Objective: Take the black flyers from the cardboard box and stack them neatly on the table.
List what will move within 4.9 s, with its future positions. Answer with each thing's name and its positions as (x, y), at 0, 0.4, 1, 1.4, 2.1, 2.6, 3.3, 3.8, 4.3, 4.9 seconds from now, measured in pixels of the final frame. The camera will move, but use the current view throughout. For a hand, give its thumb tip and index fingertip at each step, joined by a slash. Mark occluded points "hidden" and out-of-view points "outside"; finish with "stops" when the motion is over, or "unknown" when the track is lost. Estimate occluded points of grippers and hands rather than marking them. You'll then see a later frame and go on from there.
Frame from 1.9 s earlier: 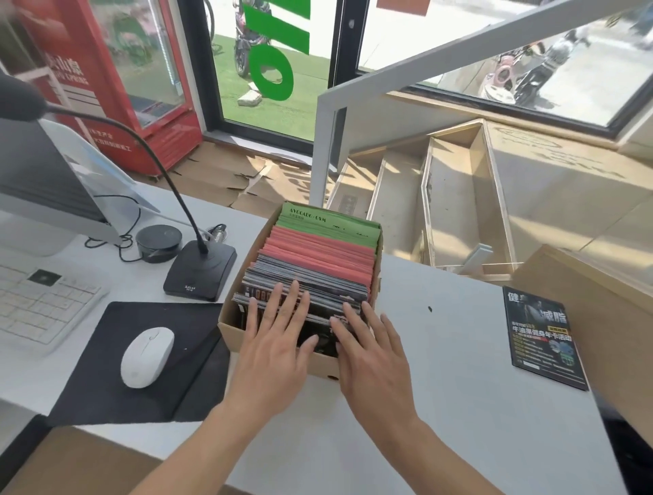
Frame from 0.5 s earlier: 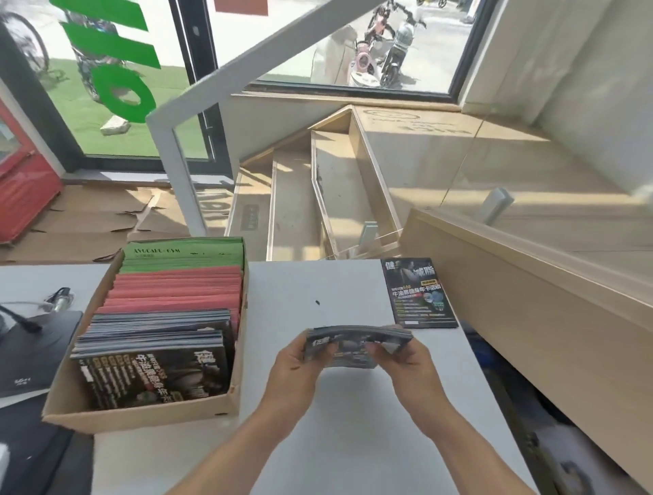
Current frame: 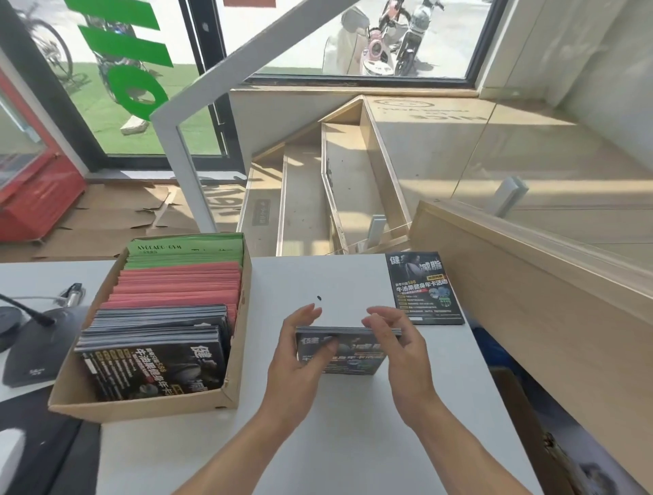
bunch of black flyers: (345, 349) (345, 342) (421, 275) (420, 284) (422, 286) stops
left hand: (336, 341)/(321, 311) (335, 330)/(328, 330) (410, 287)/(400, 271) (417, 297)/(411, 280) (425, 330)/(399, 270) (414, 312)/(399, 264) (323, 298)/(313, 263) (163, 361)/(152, 320) (173, 367)/(156, 325) (169, 371)/(160, 331)
right hand: (369, 316)/(366, 313) (359, 351)/(359, 335) (444, 274)/(444, 258) (438, 287)/(456, 268) (425, 270)/(429, 240) (414, 264)/(418, 249) (367, 274)/(355, 257) (206, 362)/(192, 338) (211, 362)/(203, 343) (215, 368)/(195, 356)

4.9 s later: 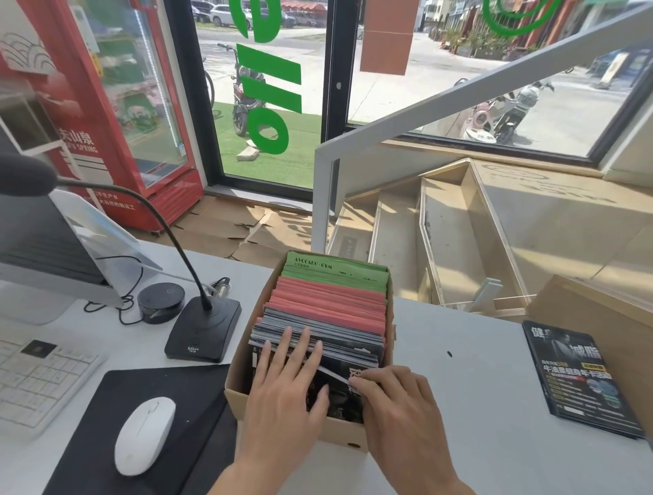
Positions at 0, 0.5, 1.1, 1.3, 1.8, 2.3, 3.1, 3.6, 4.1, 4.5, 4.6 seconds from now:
bunch of black flyers: (324, 383) (359, 352) (524, 363) (527, 399) (531, 387) (590, 359) (581, 371) stops
left hand: (327, 388)/(318, 344) (348, 323)/(337, 328) (484, 349)/(492, 335) (487, 382)/(493, 370) (500, 384)/(499, 368) (585, 382)/(569, 355) (566, 404)/(562, 345) (554, 391)/(545, 329) (362, 338)/(364, 300) (338, 349)/(342, 324) (337, 347)/(342, 323)
right hand: (371, 400)/(357, 381) (393, 322)/(408, 285) (550, 367)/(551, 347) (545, 401)/(546, 378) (554, 405)/(549, 389) (619, 367)/(614, 348) (556, 341)/(564, 328) (573, 356)/(562, 331) (411, 371)/(396, 352) (371, 400)/(362, 367) (374, 399)/(363, 369)

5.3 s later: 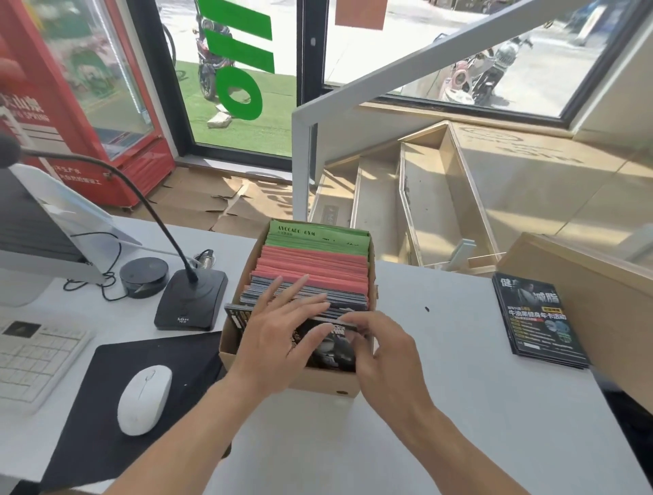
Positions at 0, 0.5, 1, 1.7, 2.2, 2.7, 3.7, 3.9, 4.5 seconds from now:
bunch of black flyers: (301, 335) (390, 304) (484, 337) (521, 326) (541, 309) (533, 316) (539, 317) stops
bunch of black flyers: hidden (289, 340) (289, 340) (289, 340) (289, 340) (289, 340) (289, 340) (307, 343) (382, 311)
left hand: (326, 318)/(327, 303) (373, 262)/(376, 252) (460, 324)/(469, 315) (488, 303)/(478, 282) (542, 310)/(523, 283) (549, 315)/(519, 287) (330, 336)/(323, 292) (327, 342)/(326, 297) (383, 267)/(373, 258)
right hand: (355, 334)/(339, 321) (429, 271)/(433, 258) (516, 333)/(516, 329) (557, 325)/(563, 310) (571, 310)/(566, 294) (554, 320)/(560, 303) (357, 349)/(357, 319) (351, 353)/(350, 330) (439, 259)/(457, 225)

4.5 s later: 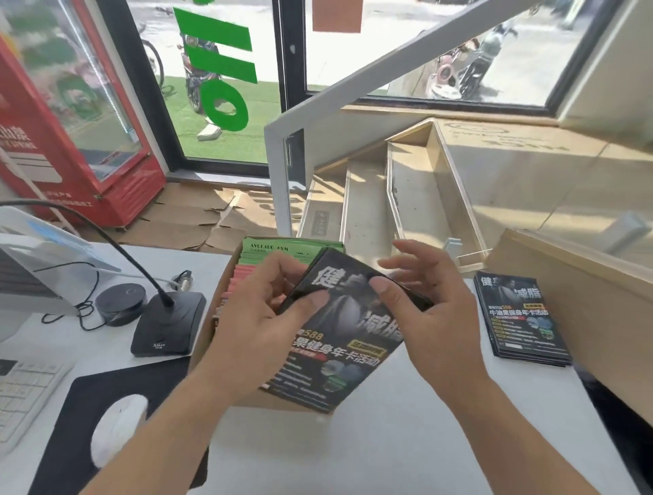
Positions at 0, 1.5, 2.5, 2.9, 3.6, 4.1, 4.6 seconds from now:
bunch of black flyers: (339, 332) (449, 358) (453, 310) stops
left hand: (325, 292)/(314, 284) (430, 339)/(434, 328) (459, 287)/(435, 271) (460, 313)/(432, 268) (452, 348)/(445, 301) (393, 331)/(396, 305) (291, 340)/(284, 299)
right hand: (379, 282)/(397, 245) (485, 359)/(483, 350) (492, 303)/(486, 298) (493, 305)/(486, 296) (492, 307)/(487, 297) (483, 306)/(484, 292) (315, 349)/(312, 318)

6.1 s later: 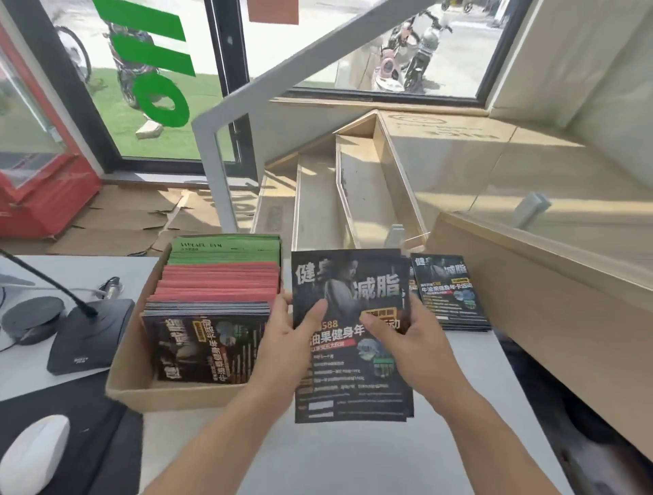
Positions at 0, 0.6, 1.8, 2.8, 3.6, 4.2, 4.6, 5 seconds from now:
bunch of black flyers: (351, 335) (401, 346) (387, 288) stops
left hand: (325, 299)/(320, 293) (389, 339)/(375, 327) (370, 254)/(358, 251) (398, 283)/(373, 267) (395, 324)/(388, 274) (384, 303)/(385, 280) (218, 324)/(217, 289) (222, 343)/(214, 310)
right hand: (364, 312)/(368, 298) (413, 345)/(416, 321) (408, 273)/(408, 264) (412, 281)/(420, 268) (430, 265)/(421, 257) (378, 277)/(362, 261) (262, 335)/(256, 303) (266, 348)/(257, 316)

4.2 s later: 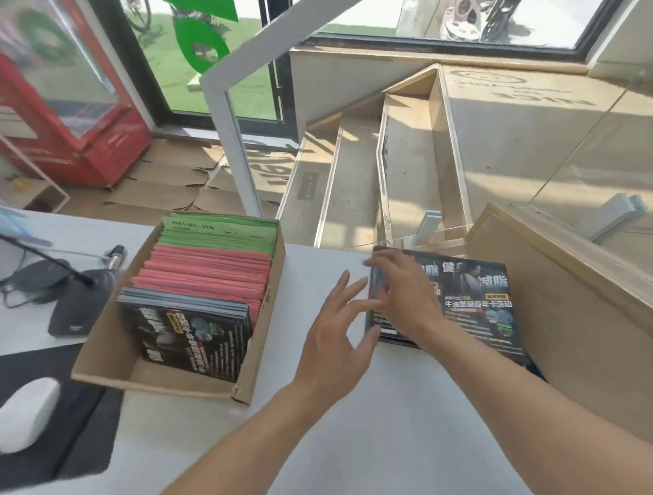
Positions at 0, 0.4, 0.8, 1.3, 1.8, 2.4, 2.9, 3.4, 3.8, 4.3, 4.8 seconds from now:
bunch of black flyers: (184, 340) (184, 340) (184, 340) (174, 359) (143, 355) (353, 376) (393, 439) (379, 393) (382, 400) (385, 400) (382, 370)
left hand: (376, 326)/(381, 300) (184, 324)/(185, 285) (189, 343)/(184, 305) (181, 363)/(172, 351) (136, 329)/(104, 320) (330, 369)/(275, 319) (376, 406)/(379, 404) (374, 398)/(376, 386) (368, 392)/(376, 388) (370, 399)/(355, 368) (360, 364)/(361, 352)
right hand: (382, 286)/(367, 264) (231, 340)/(231, 302) (232, 356)/(228, 318) (225, 365)/(209, 352) (190, 299)/(216, 259) (389, 401)/(382, 367) (413, 402)/(437, 359) (404, 385)/(410, 364) (390, 398)/(403, 377) (407, 403)/(416, 374) (409, 387)/(415, 372)

